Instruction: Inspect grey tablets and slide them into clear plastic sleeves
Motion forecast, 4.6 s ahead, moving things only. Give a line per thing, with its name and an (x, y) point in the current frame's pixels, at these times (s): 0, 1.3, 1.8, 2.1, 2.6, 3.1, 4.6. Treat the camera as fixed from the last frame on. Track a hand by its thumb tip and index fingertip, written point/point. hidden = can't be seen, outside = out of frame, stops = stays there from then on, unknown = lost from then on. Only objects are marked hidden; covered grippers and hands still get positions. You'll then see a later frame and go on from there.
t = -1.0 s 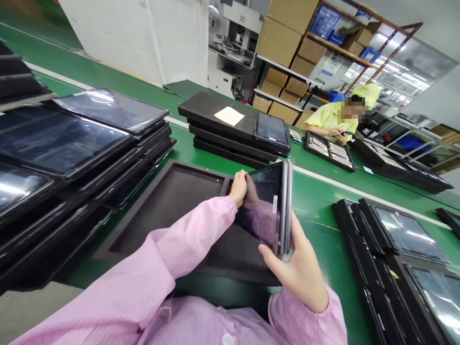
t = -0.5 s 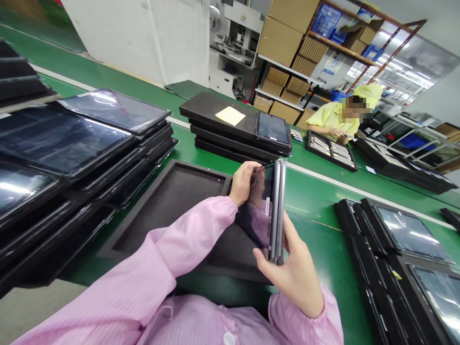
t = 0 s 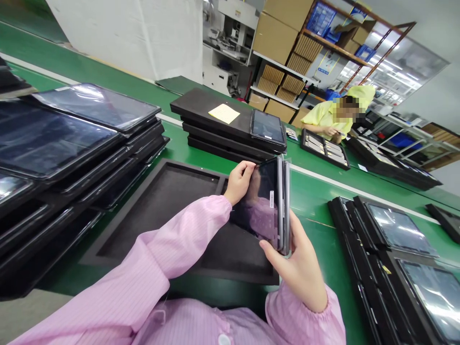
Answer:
grey tablet: (262, 203) (259, 201) (256, 202) (256, 202) (255, 204) (262, 236) (237, 203)
grey tablet: (287, 207) (283, 205) (282, 207) (281, 207) (279, 209) (290, 241) (251, 197)
left hand: (253, 163)/(256, 171) (250, 161)/(252, 169) (249, 162)/(250, 171) (249, 162)/(250, 171) (248, 164)/(250, 171) (246, 169)/(253, 184) (255, 152)/(255, 151)
right hand: (262, 239)/(273, 203) (258, 245)/(268, 201) (261, 246)/(270, 201) (260, 248)/(267, 200) (258, 253)/(266, 203) (266, 252)/(263, 230) (240, 261)/(235, 236)

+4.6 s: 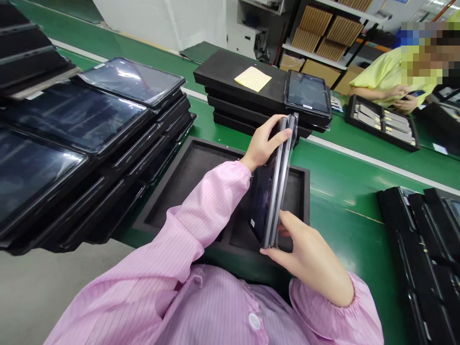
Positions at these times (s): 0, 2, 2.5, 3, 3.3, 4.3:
grey tablet: (267, 187) (264, 216) (263, 217) (263, 224) (264, 228) (265, 232)
grey tablet: (284, 182) (275, 218) (274, 219) (275, 227) (275, 232) (276, 236)
left hand: (294, 125)/(291, 125) (288, 198)/(302, 139) (293, 197)/(305, 139) (294, 214)/(313, 146) (296, 214)/(311, 150) (297, 219)/(313, 155)
right hand: (268, 247)/(263, 222) (287, 174)/(303, 126) (280, 180)/(297, 133) (286, 187)/(302, 145) (285, 192)/(302, 148) (288, 193)/(303, 151)

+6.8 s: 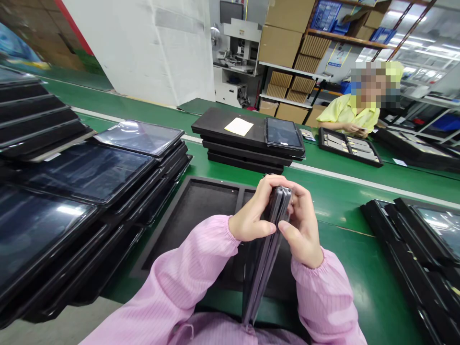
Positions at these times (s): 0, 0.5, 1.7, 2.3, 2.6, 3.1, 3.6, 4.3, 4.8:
grey tablet: (259, 254) (257, 254) (238, 229) (233, 229) (232, 232) (234, 235) (242, 236) (245, 237) (245, 238)
grey tablet: (268, 256) (266, 256) (245, 228) (240, 228) (239, 232) (242, 234) (251, 236) (254, 237) (254, 239)
tiny sticker: hidden hidden hidden hidden (235, 136) (248, 130) (251, 203) (256, 197) (255, 199)
left hand: (283, 235)/(290, 189) (283, 225)/(286, 185) (251, 211)/(252, 180) (248, 209)/(250, 179) (247, 205)/(249, 176) (238, 198)/(249, 173) (247, 200)/(253, 175) (250, 205)/(257, 175) (251, 204)/(259, 175)
right hand: (276, 218)/(283, 186) (273, 218)/(280, 182) (232, 142)/(234, 136) (229, 140)/(232, 135) (228, 139)/(231, 135) (244, 129)/(245, 134) (256, 199)/(252, 205) (266, 194)/(258, 200) (265, 196)/(257, 202)

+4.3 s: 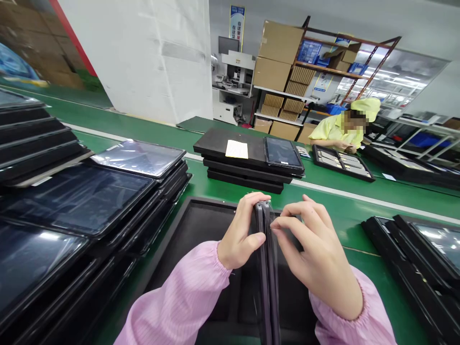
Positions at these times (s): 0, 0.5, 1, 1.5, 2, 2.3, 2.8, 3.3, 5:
grey tablet: (263, 273) (263, 275) (263, 275) (269, 284) (260, 271) (262, 275) (288, 291) (262, 292) (249, 261)
grey tablet: (273, 273) (274, 275) (274, 275) (279, 282) (269, 268) (271, 271) (293, 263) (311, 257) (243, 147)
clear plastic sleeve: hidden hidden hidden hidden hidden hidden hidden (262, 292) (249, 261)
tiny sticker: (271, 226) (271, 228) (271, 228) (263, 217) (259, 210) (263, 213) hidden hidden hidden
left hand: (266, 236)/(269, 201) (268, 235)/(270, 200) (268, 235)/(270, 201) (274, 243)/(275, 206) (257, 214)/(257, 186) (262, 221)/(262, 188) (310, 291)/(302, 226) (278, 254)/(267, 208) (245, 215)/(244, 187)
right hand: (282, 223)/(274, 229) (281, 224)/(273, 231) (280, 226)/(272, 233) (280, 212)/(285, 212) (255, 264)/(261, 219) (261, 263)/(260, 226) unknown

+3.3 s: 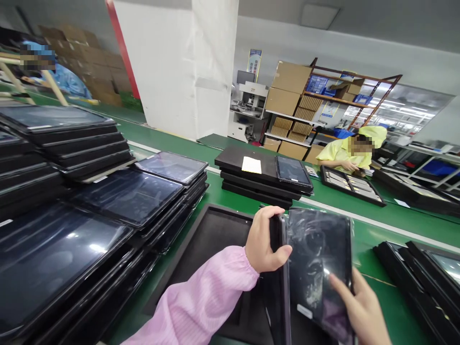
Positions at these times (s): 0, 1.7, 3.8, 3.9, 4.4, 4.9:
grey tablet: (279, 283) (266, 260) (303, 282) (316, 298) (307, 278) (312, 268)
grey tablet: (320, 271) (259, 163) stops
clear plastic sleeve: (279, 283) (266, 260) (303, 282) (316, 298) (307, 278) (312, 268)
left hand: (292, 252)/(283, 214) (263, 219)/(262, 197) outside/(325, 262) outside/(325, 277) (305, 321)/(319, 265) (315, 314)/(328, 252)
right hand: (333, 265)/(334, 255) (258, 152)/(259, 146) (294, 249)/(283, 253) (303, 238)/(294, 243) (289, 225)/(284, 218) (290, 221)/(286, 214)

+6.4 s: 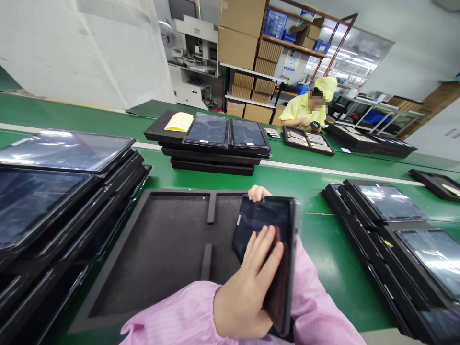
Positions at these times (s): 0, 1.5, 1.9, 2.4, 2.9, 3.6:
grey tablet: (267, 253) (247, 210) (224, 229) (224, 231) (224, 233) (237, 236)
clear plastic sleeve: (267, 253) (247, 210) (224, 229) (218, 234) (211, 239) (237, 226)
left hand: (268, 297)/(277, 246) (241, 248)/(240, 240) (214, 280)/(219, 250) unknown
right hand: (245, 191)/(242, 184) (265, 183)/(247, 192) (254, 218)/(258, 222) unknown

